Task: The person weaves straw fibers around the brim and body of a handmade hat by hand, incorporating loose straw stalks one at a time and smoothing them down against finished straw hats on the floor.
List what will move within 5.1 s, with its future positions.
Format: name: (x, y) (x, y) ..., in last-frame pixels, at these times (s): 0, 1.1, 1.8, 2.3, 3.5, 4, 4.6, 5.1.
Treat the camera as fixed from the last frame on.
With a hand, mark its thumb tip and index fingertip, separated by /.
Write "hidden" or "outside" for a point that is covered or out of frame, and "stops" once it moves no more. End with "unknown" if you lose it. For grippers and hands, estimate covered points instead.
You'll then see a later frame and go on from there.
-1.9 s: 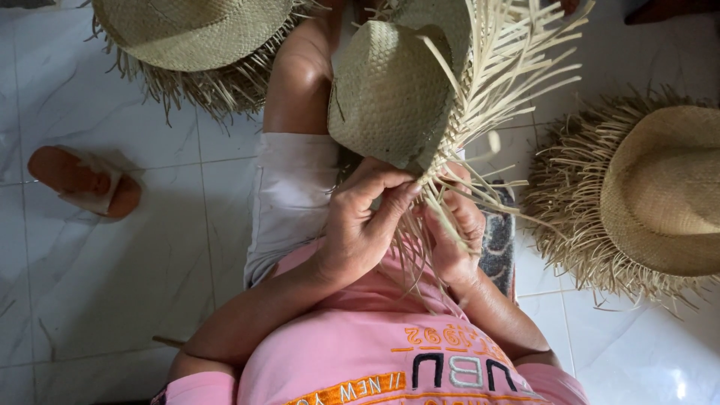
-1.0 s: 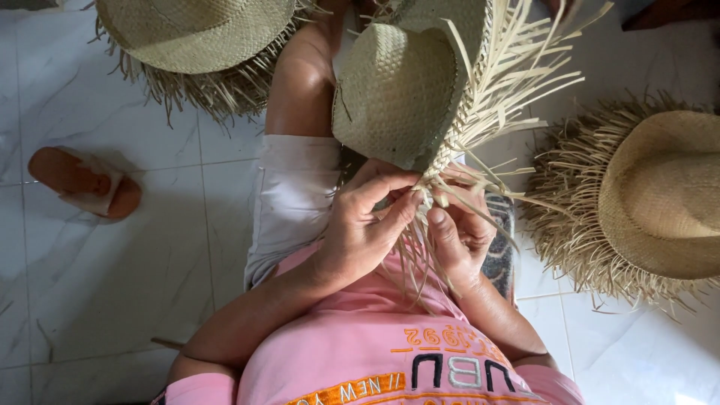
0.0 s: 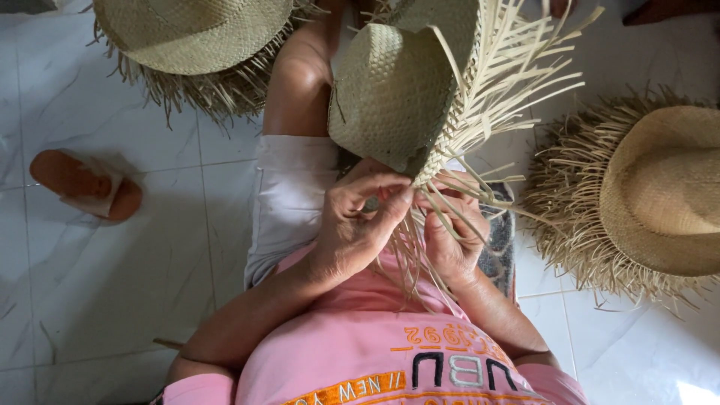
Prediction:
pale green woven straw hat with long fringe: (425, 85) (413, 86) (407, 92) (386, 90) (425, 103) (422, 94) (428, 110) (420, 108)
left hand: (409, 191)/(413, 179) (419, 186)/(424, 184) (399, 191)/(400, 178) (390, 187)/(386, 181) (450, 216)/(443, 226) (424, 215)/(433, 196) (423, 221)/(435, 202) (424, 221)/(424, 216)
right hand: (432, 218)/(418, 199) (436, 225)/(424, 237) (399, 211)/(415, 196) (405, 201)/(384, 202) (449, 242)/(441, 228) (441, 246)/(443, 234) (428, 241)/(426, 232) (421, 239)/(411, 251)

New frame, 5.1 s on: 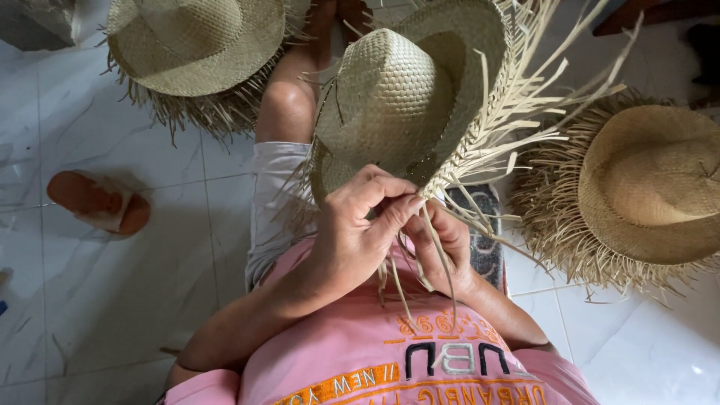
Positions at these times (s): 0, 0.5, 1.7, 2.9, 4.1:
left hand: (416, 200)/(416, 196) (409, 198)/(410, 197) (411, 191)/(422, 189) (415, 193)/(414, 199) (428, 207)/(427, 207)
right hand: (415, 221)/(407, 234) (411, 225)/(413, 242) (423, 223)/(423, 234) (410, 233)/(412, 249) (432, 221)/(428, 222)

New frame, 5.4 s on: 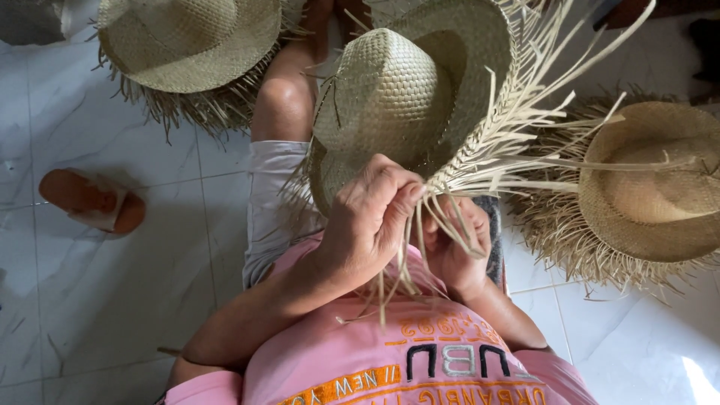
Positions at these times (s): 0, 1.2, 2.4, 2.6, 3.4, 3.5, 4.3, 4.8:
left hand: (418, 188)/(421, 192) (426, 205)/(432, 197) (419, 193)/(421, 199) (423, 194)/(424, 197) (434, 198)/(438, 201) (435, 200)/(440, 203) (428, 201)/(429, 206) (431, 201)/(429, 203)
right hand: (452, 206)/(435, 228) (424, 219)/(432, 218) (407, 226)/(412, 254) (408, 226)/(413, 252) (437, 238)/(439, 242) (436, 231)/(439, 238) (417, 233)/(423, 260) (444, 229)/(438, 250)

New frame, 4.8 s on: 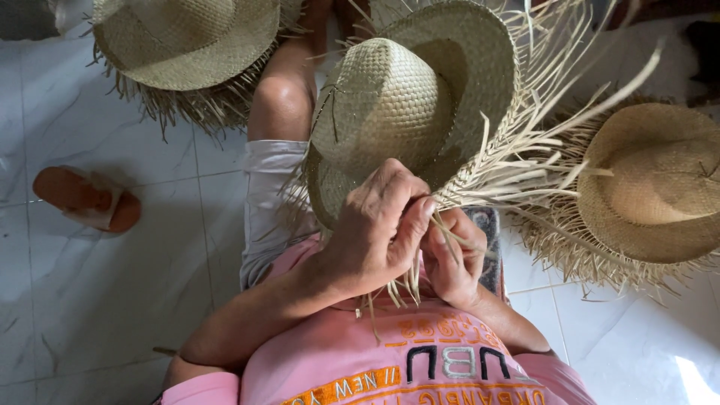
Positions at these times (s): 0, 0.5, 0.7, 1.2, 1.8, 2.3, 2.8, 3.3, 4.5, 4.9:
pale green woven straw hat with long fringe: (408, 106) (409, 104) (409, 105) (408, 106) (406, 107) (413, 102) (422, 96) (421, 100) (401, 103) (422, 73)
left hand: (431, 201)/(429, 203) (433, 213)/(441, 202) (429, 212)/(440, 203) (433, 206)/(436, 211) (435, 205)/(434, 206) (387, 178)/(408, 183) (346, 183)/(351, 175) (367, 172)/(374, 153) (412, 227)/(430, 198) (286, 146)/(307, 106)
right hand: (443, 228)/(438, 249) (447, 224)/(445, 234) (449, 221)/(444, 233) (426, 226)/(427, 252) (418, 230)/(421, 260) (440, 212)/(435, 235) (522, 148)/(513, 173) (538, 139)/(526, 142) (468, 190)/(455, 154) (523, 138)/(497, 127)

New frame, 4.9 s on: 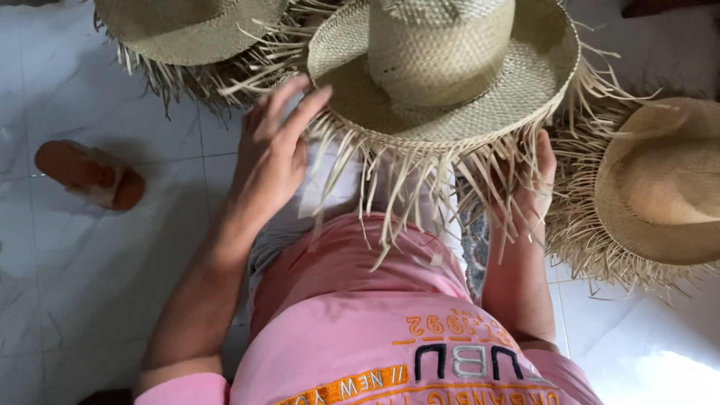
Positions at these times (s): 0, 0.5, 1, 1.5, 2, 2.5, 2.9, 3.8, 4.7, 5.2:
pale green woven straw hat with long fringe: (441, 58) (418, 86) (368, 114) (349, 115) (350, 111) (335, 94) (335, 95) (331, 108) (334, 105) (326, 99)
left hand: (294, 131)/(319, 90) (327, 176)/(328, 175) (307, 225)/(307, 219) (297, 248)/(317, 212) (384, 217)/(387, 201) (368, 191)/(372, 176) (367, 191)/(374, 180) (374, 201)/(374, 201) (369, 196)/(369, 202) (367, 194)/(372, 184)
right hand: (544, 133)/(516, 119) (534, 120)/(523, 102) (477, 110)/(476, 89) (468, 119)/(462, 104) (474, 119)/(467, 108) (441, 191)/(423, 187) (398, 211)/(390, 206) (376, 227)/(381, 223) (374, 224)/(393, 241) (383, 214)/(389, 220)

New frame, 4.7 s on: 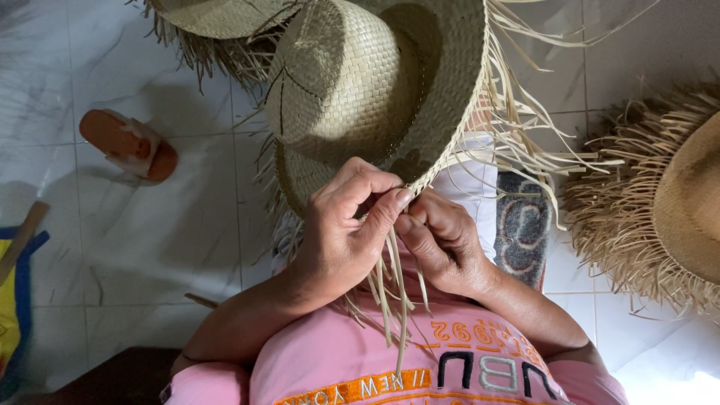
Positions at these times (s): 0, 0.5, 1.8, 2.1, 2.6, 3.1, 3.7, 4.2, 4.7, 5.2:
pale green woven straw hat with long fringe: (371, 90) (363, 83) (367, 90) (366, 90) (364, 88) (362, 89) (356, 89) (346, 92) stops
left hand: (402, 192)/(401, 197) (399, 189)/(405, 178) (398, 193)/(412, 174) (390, 188)/(401, 179) (391, 191)/(401, 182) (401, 195)/(402, 186) (393, 188)/(395, 186) (392, 189)/(386, 195) (379, 178)/(390, 171) (389, 188)/(391, 174)
right hand: (403, 219)/(422, 239) (414, 211)/(419, 217) (413, 203)/(414, 205) (418, 200)/(421, 216) (414, 214)/(405, 205) (418, 208)/(420, 202) (407, 218)/(400, 210) (396, 230)/(389, 213) (402, 193)/(391, 190) (386, 203)/(394, 197)

